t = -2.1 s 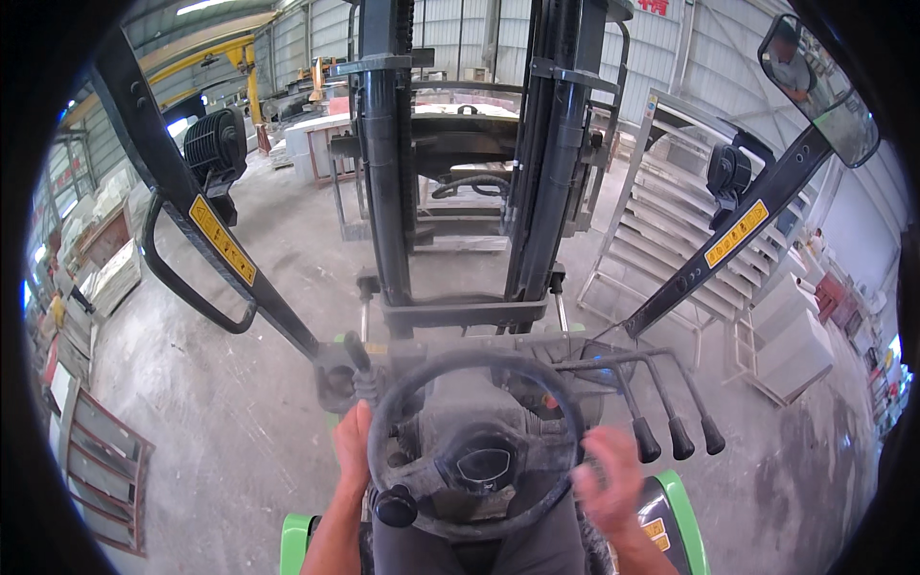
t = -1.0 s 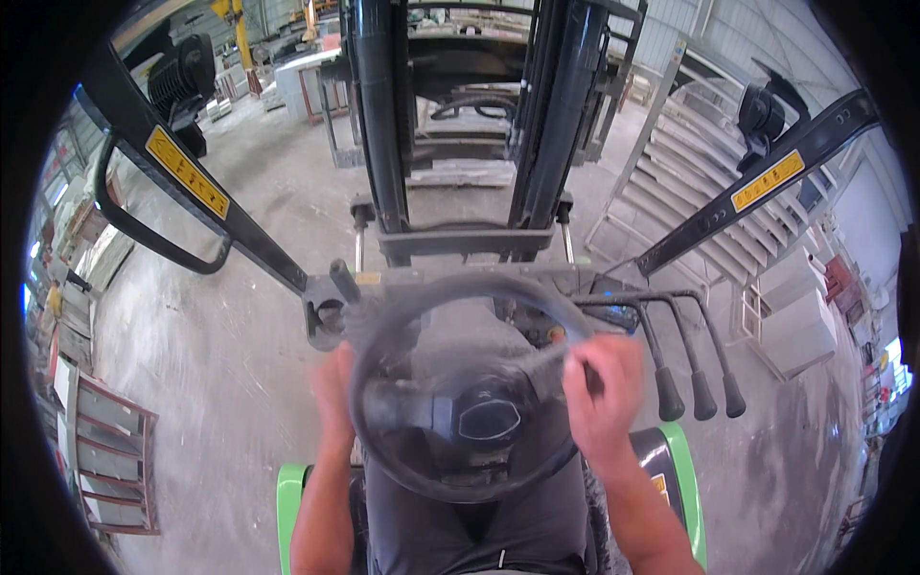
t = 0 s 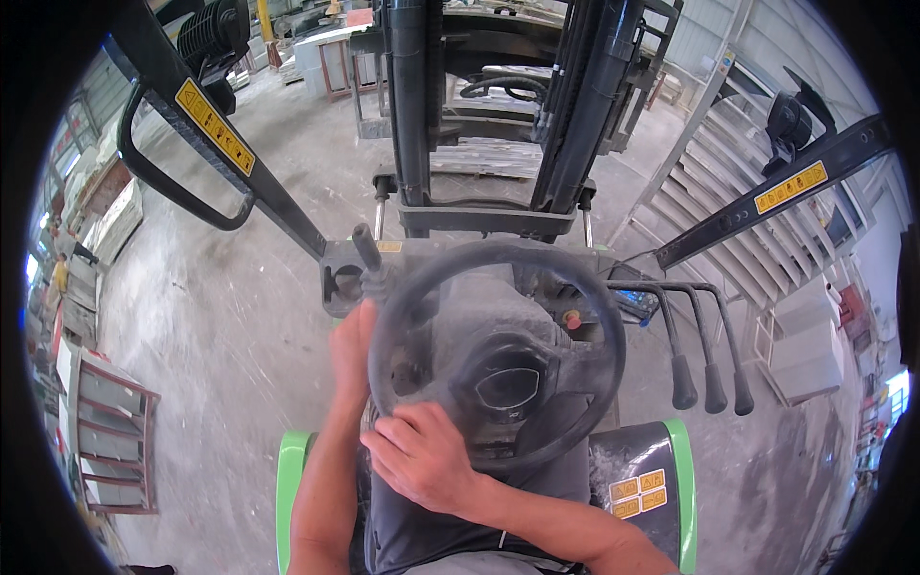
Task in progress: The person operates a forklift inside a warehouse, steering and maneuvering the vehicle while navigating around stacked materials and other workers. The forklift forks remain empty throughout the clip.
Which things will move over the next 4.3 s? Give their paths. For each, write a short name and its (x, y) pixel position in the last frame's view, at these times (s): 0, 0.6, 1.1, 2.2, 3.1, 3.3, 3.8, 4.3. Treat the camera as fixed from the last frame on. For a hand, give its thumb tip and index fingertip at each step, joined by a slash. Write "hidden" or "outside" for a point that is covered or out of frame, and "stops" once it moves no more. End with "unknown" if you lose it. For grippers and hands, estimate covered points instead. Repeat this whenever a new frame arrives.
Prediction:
black steering wheel with spinner knob: (497, 365) (501, 363) (501, 356) (489, 330) (489, 330) (489, 330) (489, 330) (523, 312)
black hydraulic tilt lever: (709, 358) (709, 358) (709, 358) (693, 365) (670, 349) (652, 330) (715, 353) (715, 353)
left hand: (365, 302)/(372, 325) (367, 304)/(375, 326) (368, 304)/(376, 323) (366, 310)/(375, 329) (370, 293)/(380, 314) (369, 273)/(377, 294) (367, 279)/(378, 299) (405, 303)/(408, 312)
right hand: (377, 449)/(369, 435) (516, 470)/(517, 467) (517, 468)/(519, 465) (688, 379)/(691, 372) (668, 379)/(671, 370) (651, 360)/(655, 351) (591, 349)/(612, 318) (486, 397)/(488, 394)

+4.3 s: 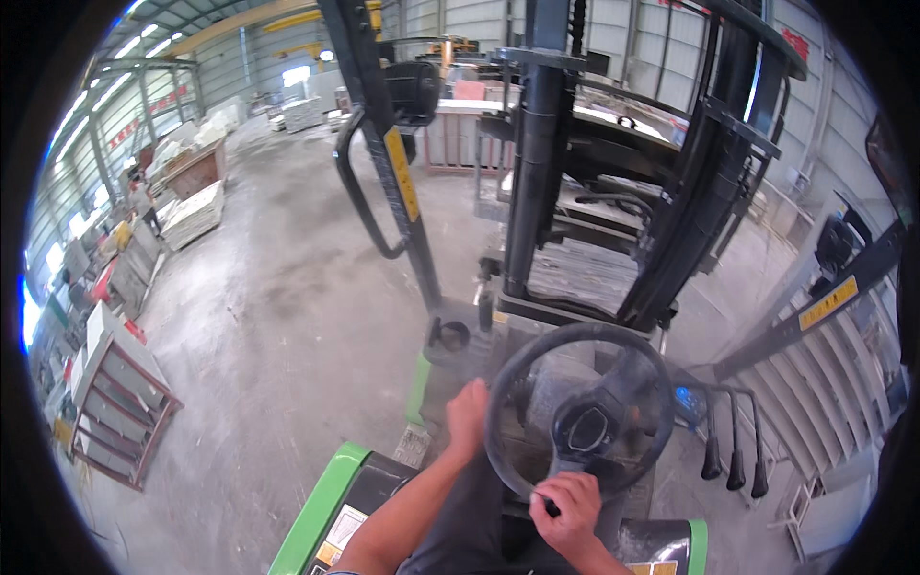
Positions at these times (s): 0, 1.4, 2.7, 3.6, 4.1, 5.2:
black steering wheel with spinner knob: (581, 417) (566, 460) (553, 479) stops
black hydraulic lift lever: (712, 434) (712, 434) (712, 434) (734, 450) (741, 412) (739, 437)
left hand: (479, 390)/(479, 398) (452, 424)/(459, 438) (446, 430)/(452, 447) (424, 436)/(431, 454) (427, 441)/(432, 457) (426, 444)/(430, 459)
right hand: (538, 494)/(541, 493) (673, 447)/(672, 445) (611, 538)/(623, 527) (736, 469)/(745, 456) (749, 429)/(759, 417) (744, 453)/(752, 442)

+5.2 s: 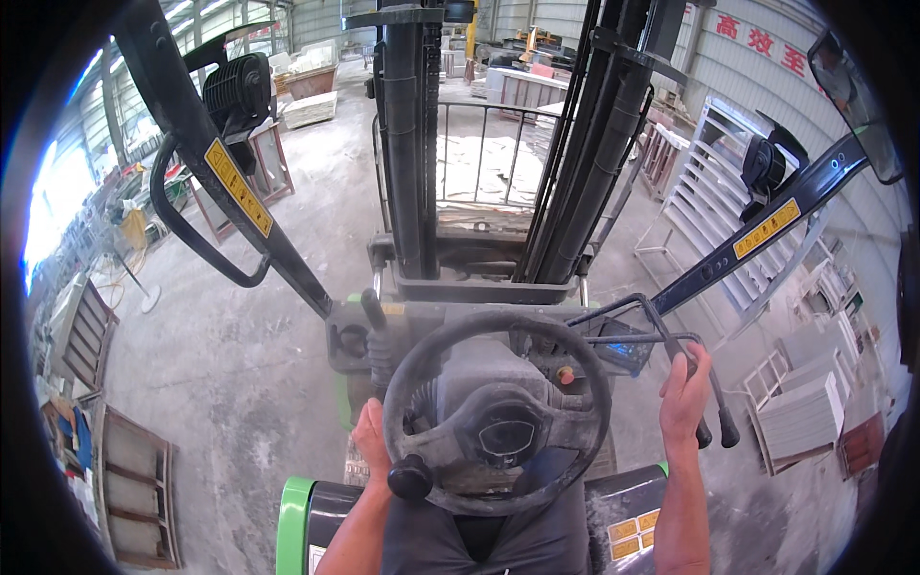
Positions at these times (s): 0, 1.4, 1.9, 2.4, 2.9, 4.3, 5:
black steering wheel with spinner knob: (497, 418) (497, 418) (501, 455) (501, 447) (468, 433) (412, 422) (393, 445)
black hydraulic lift lever: (667, 336) (678, 402) (578, 404) stops
left hand: (373, 402)/(382, 417) (386, 448)/(387, 460) (344, 399)/(367, 389) (475, 487)/(483, 494) (466, 482)/(471, 488) (423, 476)/(425, 480) (412, 499)/(417, 491)
right hand: (681, 355)/(689, 344) (684, 431)/(695, 416) (397, 530)/(404, 492) (566, 497)/(572, 494) (453, 529)/(453, 525) (407, 508)/(404, 501) (269, 370)/(268, 365)

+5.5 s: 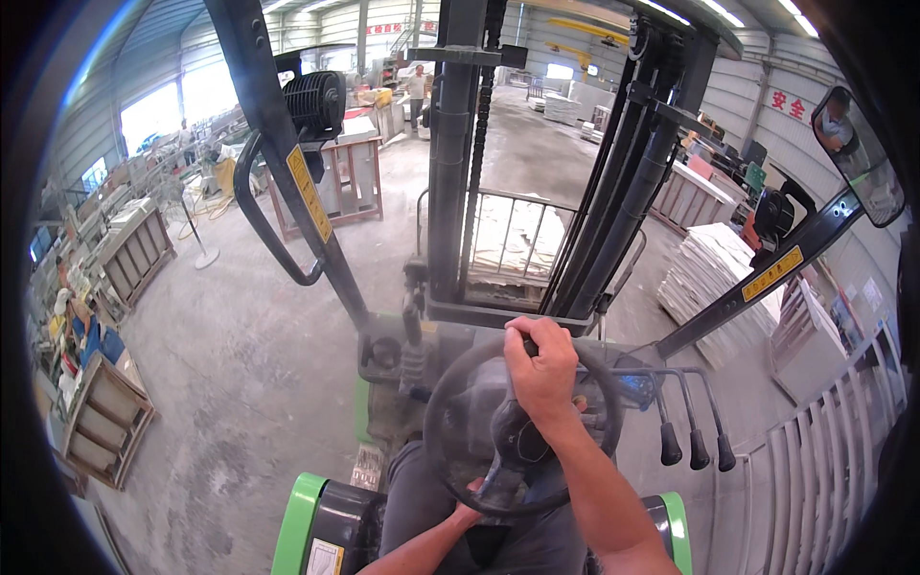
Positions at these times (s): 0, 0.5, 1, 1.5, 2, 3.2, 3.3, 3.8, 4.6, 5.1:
black steering wheel with spinner knob: (522, 425) (516, 417) (497, 397) (470, 373) (457, 346) (474, 325) (472, 320) (459, 319) (441, 316) (441, 308)
left hand: (499, 486)/(502, 480) (489, 475)/(490, 477) (474, 460)/(478, 467) (461, 447)/(463, 448) (448, 429)/(451, 431) (464, 396)/(467, 406) (464, 394)/(467, 404) (461, 410)/(463, 411) (441, 382)/(444, 392) (439, 378)/(443, 384)
right hand: (513, 331)/(513, 328) (565, 334)/(564, 329) (526, 461)/(526, 457) (424, 436)/(425, 429) (408, 251)/(409, 249) (497, 228)/(499, 229) (494, 224)/(496, 224) (366, 294)/(368, 291) (449, 350)/(450, 340) (474, 336)/(479, 325)

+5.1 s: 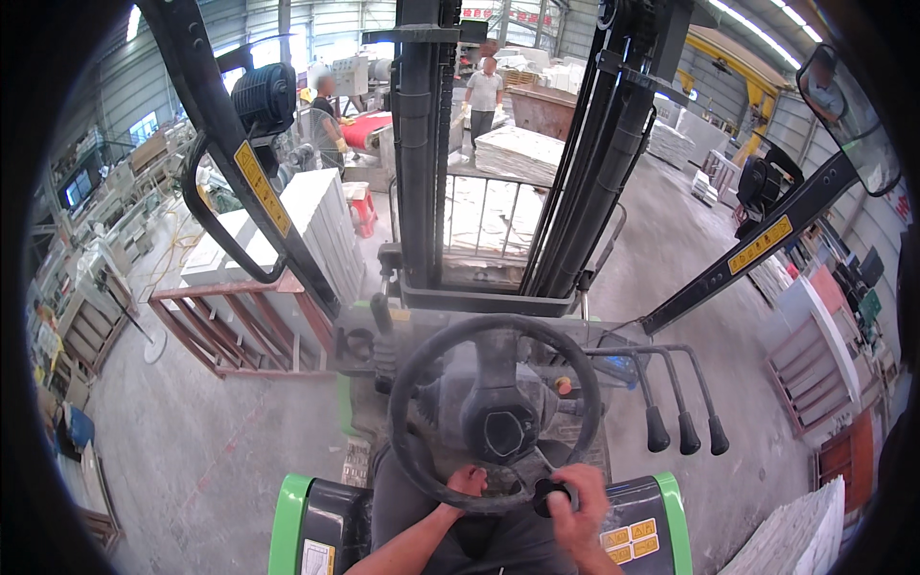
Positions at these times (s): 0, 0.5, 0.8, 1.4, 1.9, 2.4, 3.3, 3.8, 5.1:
black steering wheel with spinner knob: (494, 417) (494, 412) (494, 412) (494, 412) (494, 412) (494, 412) (498, 402) (496, 399) (524, 417)
black hydraulic lift lever: (651, 404) (649, 399) (650, 389) (659, 364) (659, 358) (652, 381) stops
left hand: (482, 469)/(485, 473) (389, 411)/(407, 416) (378, 362)/(385, 372) (377, 379)/(385, 395) (375, 377)/(384, 399) (382, 358)/(388, 376) (388, 352)/(395, 369) (382, 356)/(389, 371) (436, 375)/(439, 384)
right hand: (559, 489)/(565, 476) (651, 434)/(663, 419) (653, 416)/(664, 404) (665, 391)/(674, 382) (665, 383)/(673, 375) (656, 410)/(668, 400) (445, 491)/(456, 493) (434, 489)/(446, 490) (506, 496)/(507, 493)

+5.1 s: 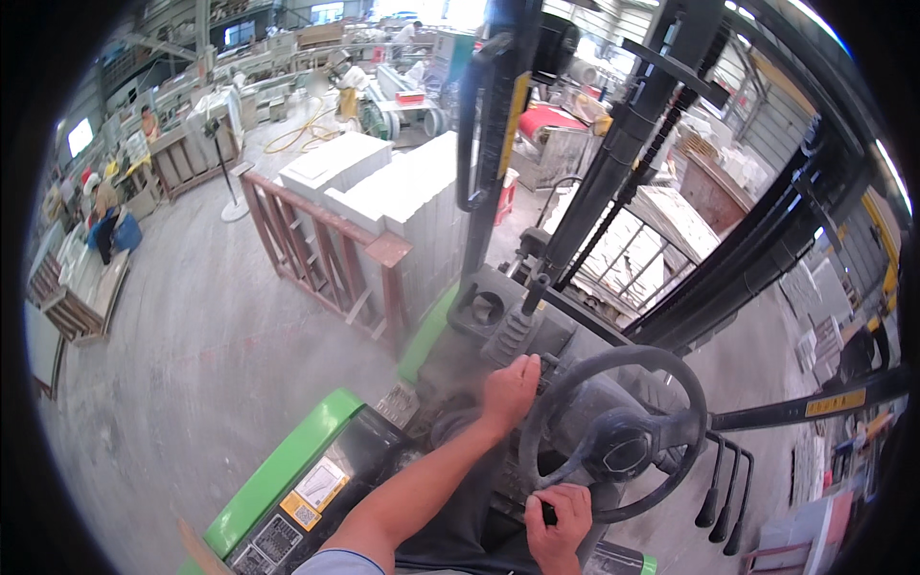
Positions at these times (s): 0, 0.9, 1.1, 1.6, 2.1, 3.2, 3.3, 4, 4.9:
black steering wheel with spinner knob: (615, 437) (614, 408) (623, 406) (640, 395) stops
black hydraulic tilt lever: (726, 500) (726, 500) (726, 500) (726, 500) (726, 500) (726, 500) (726, 500) (726, 500) (735, 471)
black hydraulic side-shift lever: (740, 517) (740, 517) (740, 517) (737, 475) (733, 481) (682, 545) (682, 545) (702, 527) (736, 494)
left hand: (537, 360)/(532, 370) (507, 329)/(506, 346) (502, 326)/(501, 346) (488, 319)/(487, 338) (475, 318)/(471, 334) (489, 328)/(485, 350) (489, 328)/(486, 349) (491, 329)/(485, 354) (478, 323)/(476, 345)
right hand: (536, 499)/(542, 498) (676, 403)/(679, 400) (613, 476)/(620, 472) (721, 499)/(725, 493) (722, 499)/(728, 494) (675, 557)/(681, 551) (674, 557)/(681, 551) (692, 553)/(698, 546) (685, 531)/(701, 521)

